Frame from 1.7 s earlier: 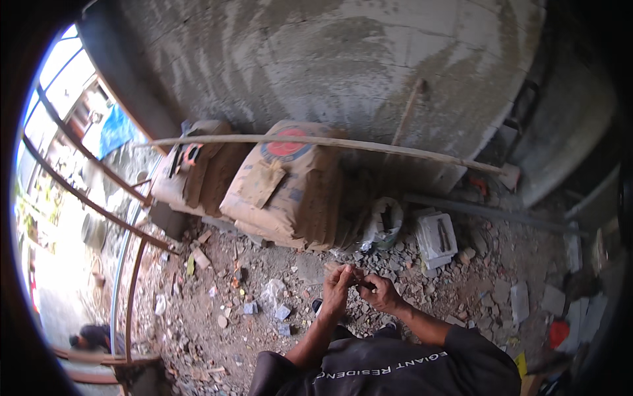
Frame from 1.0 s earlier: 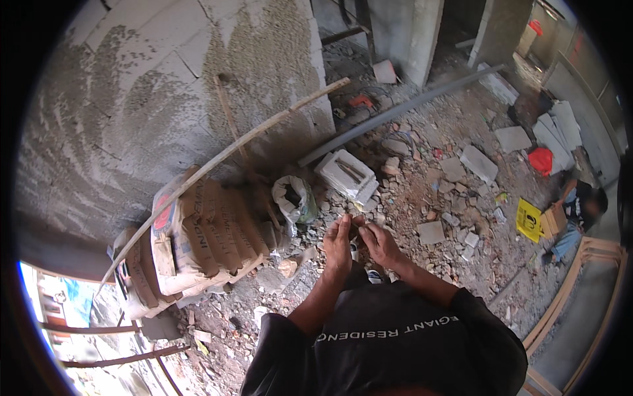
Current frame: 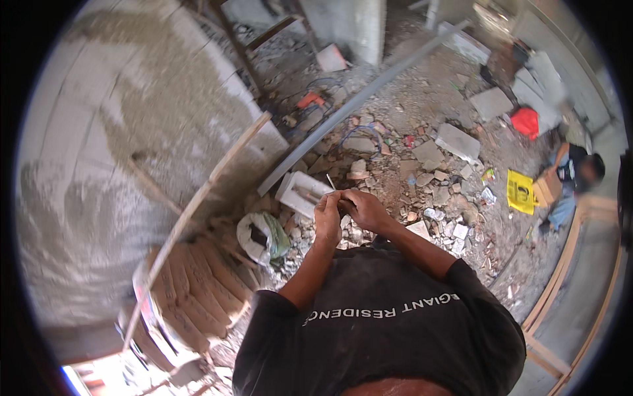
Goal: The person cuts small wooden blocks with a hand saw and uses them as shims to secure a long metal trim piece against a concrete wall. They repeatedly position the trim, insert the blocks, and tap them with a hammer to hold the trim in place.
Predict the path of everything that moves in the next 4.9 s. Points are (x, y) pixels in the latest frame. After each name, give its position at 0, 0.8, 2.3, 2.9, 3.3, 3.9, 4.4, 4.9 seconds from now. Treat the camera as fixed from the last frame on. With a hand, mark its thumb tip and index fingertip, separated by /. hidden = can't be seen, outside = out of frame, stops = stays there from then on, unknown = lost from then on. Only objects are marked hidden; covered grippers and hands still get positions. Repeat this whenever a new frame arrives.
bunch of metal nails: (332, 186) (412, 100) (442, 11) (478, 12) (488, 11) (496, 31) hidden hidden
left hand: (335, 194)/(342, 194) (411, 102)/(414, 107) (442, 9)/(442, 11) (481, 13)/(480, 16) (489, 11)/(488, 13) (497, 31)/(496, 32) stops
right hand: (342, 205)/(340, 196) (414, 107)/(414, 111) (479, 64)/(477, 70) (492, 77)/(492, 82) (531, 74)/(529, 75) (519, 54)/(519, 57) (510, 67)/(510, 70) (510, 68)/(511, 70)

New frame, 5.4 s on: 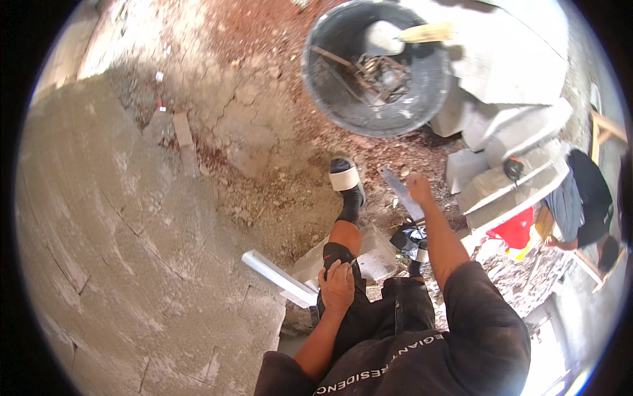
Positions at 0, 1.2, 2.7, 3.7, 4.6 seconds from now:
wooden-handled hammer: (344, 295) (344, 295) (344, 295) (344, 295) (337, 271)
bunch of metal nails: hidden hidden (391, 388) hidden (286, 317)
left hand: (352, 272)/(348, 266) (451, 263)/(454, 257) (387, 389)/(389, 387) (395, 359)/(401, 356) (285, 317)/(286, 314)
right hand: (406, 178)/(408, 183) (375, 340)/(375, 336) (393, 384)/(391, 379) (401, 374)/(405, 367) (361, 270)/(356, 264)

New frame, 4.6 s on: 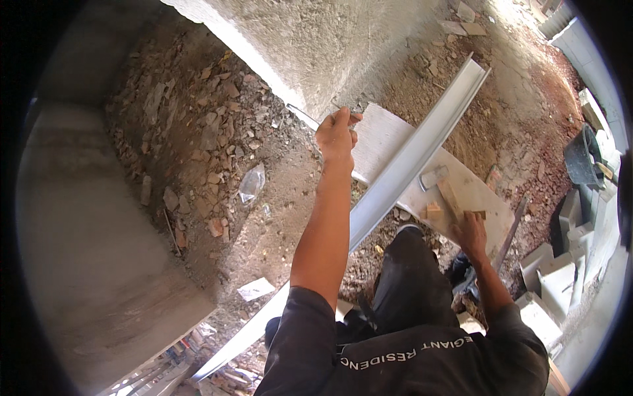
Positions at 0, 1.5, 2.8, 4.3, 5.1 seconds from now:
wooden-handled hammer: (446, 193) (395, 100) (385, 97) (364, 138) (348, 126)
bunch of metal nails: (338, 112) (328, 97) (329, 93) (322, 87) (318, 88)
left hand: (345, 108)/(349, 112) (339, 89)/(340, 92) (339, 87)/(342, 90) (334, 87)/(338, 91) (330, 88)/(331, 91)
right hand: (455, 228)/(467, 214) (422, 94)/(416, 82) (413, 83)/(404, 72) (342, 145)/(345, 146) (335, 142)/(332, 145)

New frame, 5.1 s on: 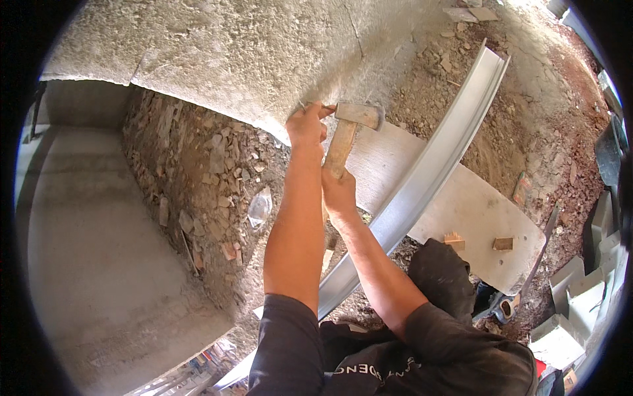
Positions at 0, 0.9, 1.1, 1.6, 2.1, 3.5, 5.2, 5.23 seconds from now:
long silver metal trim: (341, 279) (341, 279) (341, 279) (341, 279) (341, 279) (341, 279) (288, 337) (290, 335)
wooden-handled hammer: (340, 150) (349, 168) (339, 169) (324, 166) (327, 153) (322, 95) hidden hidden
bunch of metal nails: (305, 107) (253, 226) (233, 292) (234, 306) (235, 303) (250, 335) (316, 316) (319, 314)
left hand: (319, 105)/(321, 108) (259, 207)/(266, 198) (231, 281)/(237, 275) (233, 298)/(239, 292) (234, 296)/(239, 288) (246, 334)/(259, 328) (319, 314)/(316, 314) (322, 312)/(319, 312)
right hand: (328, 170)/(325, 173) (326, 168)/(324, 172) (315, 161)/(313, 162) (311, 154)/(308, 156) (306, 148)/(303, 152) (301, 102)/(308, 103) (440, 188)/(438, 174) (442, 184)/(439, 171)

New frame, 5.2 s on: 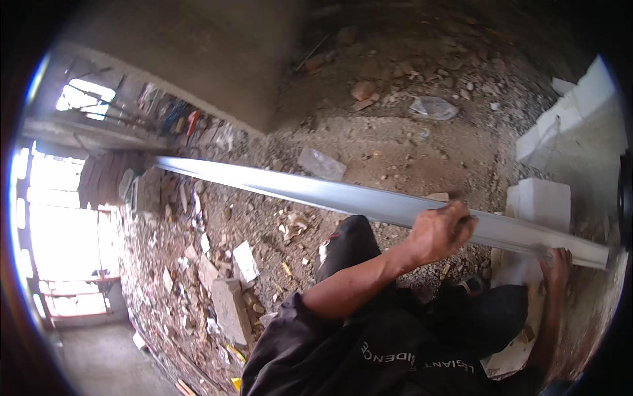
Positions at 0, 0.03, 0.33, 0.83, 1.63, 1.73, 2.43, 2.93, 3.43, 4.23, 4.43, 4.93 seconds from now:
long silver metal trim: (356, 200) (355, 201) (339, 195) (422, 207) (485, 157) (480, 139) (479, 142) (472, 145) (458, 168) (458, 170) stops
bent tie wire: (550, 134) (550, 134) (550, 134) (550, 134) (550, 134) (550, 134) (550, 134) (550, 134) (559, 133) (561, 128) (563, 128) (568, 127)
bunch of metal nails: (461, 223) (462, 224) (461, 216) hidden hidden hidden hidden hidden hidden (530, 160) (533, 165) (531, 166)
left hand: (471, 225)/(462, 220) (472, 226)/(462, 222) (469, 217)/(456, 214) (451, 262)/(452, 256) (489, 224)/(489, 220) (495, 199)/(492, 191) (530, 129)/(541, 139) (536, 129)/(544, 139) (534, 145)/(541, 157) (544, 160)/(545, 169) (545, 166)/(545, 175) (542, 164)/(541, 172)
right hand: (544, 263)/(551, 255) (545, 263)/(552, 255) (547, 262)/(553, 255) (543, 255)/(550, 248) (564, 204)/(570, 200) (567, 185)/(573, 179) (565, 179)/(572, 172) (568, 137)/(570, 141) (554, 144)/(555, 150) (561, 137)/(559, 142) (564, 135)/(563, 141) (579, 144)/(578, 153)

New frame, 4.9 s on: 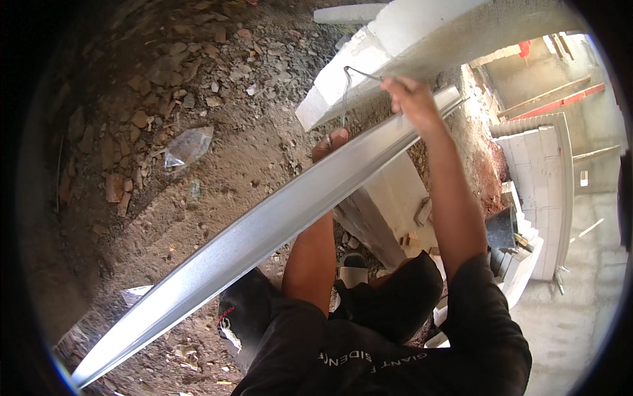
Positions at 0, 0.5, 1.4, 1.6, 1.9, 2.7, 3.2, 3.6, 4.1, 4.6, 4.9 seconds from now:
long silver metal trim: (257, 234) (258, 233) (236, 186) (237, 185) (235, 184) (254, 168) (253, 175) (245, 177) stops
bent tie wire: (364, 74) (372, 80) (372, 80) (372, 80) (372, 80) (369, 67) (373, 88) (375, 91) (375, 91) (375, 91) (379, 93)
bunch of metal nails: (329, 141) (330, 136) hidden hidden hidden hidden hidden (362, 133) (364, 133) (367, 132) (370, 129)
left hand: (342, 129)/(346, 138) (345, 129)/(347, 127) (356, 139)/(355, 126) (360, 139)/(362, 123) (374, 131)/(374, 127) (381, 121)/(377, 118) (384, 125)/(379, 115) (379, 133)/(379, 119) (384, 132)/(385, 122) (386, 131)/(389, 130) (387, 128)/(391, 131)
right hand: (387, 83)/(386, 90) (377, 176)/(386, 135) (364, 143)/(371, 128) (364, 141)/(368, 125) (380, 126)/(388, 109) (391, 62)/(393, 63) (396, 115)/(396, 110) (397, 122)/(393, 117) (392, 121)/(391, 120) (389, 119)/(388, 120) (392, 136)/(389, 132)

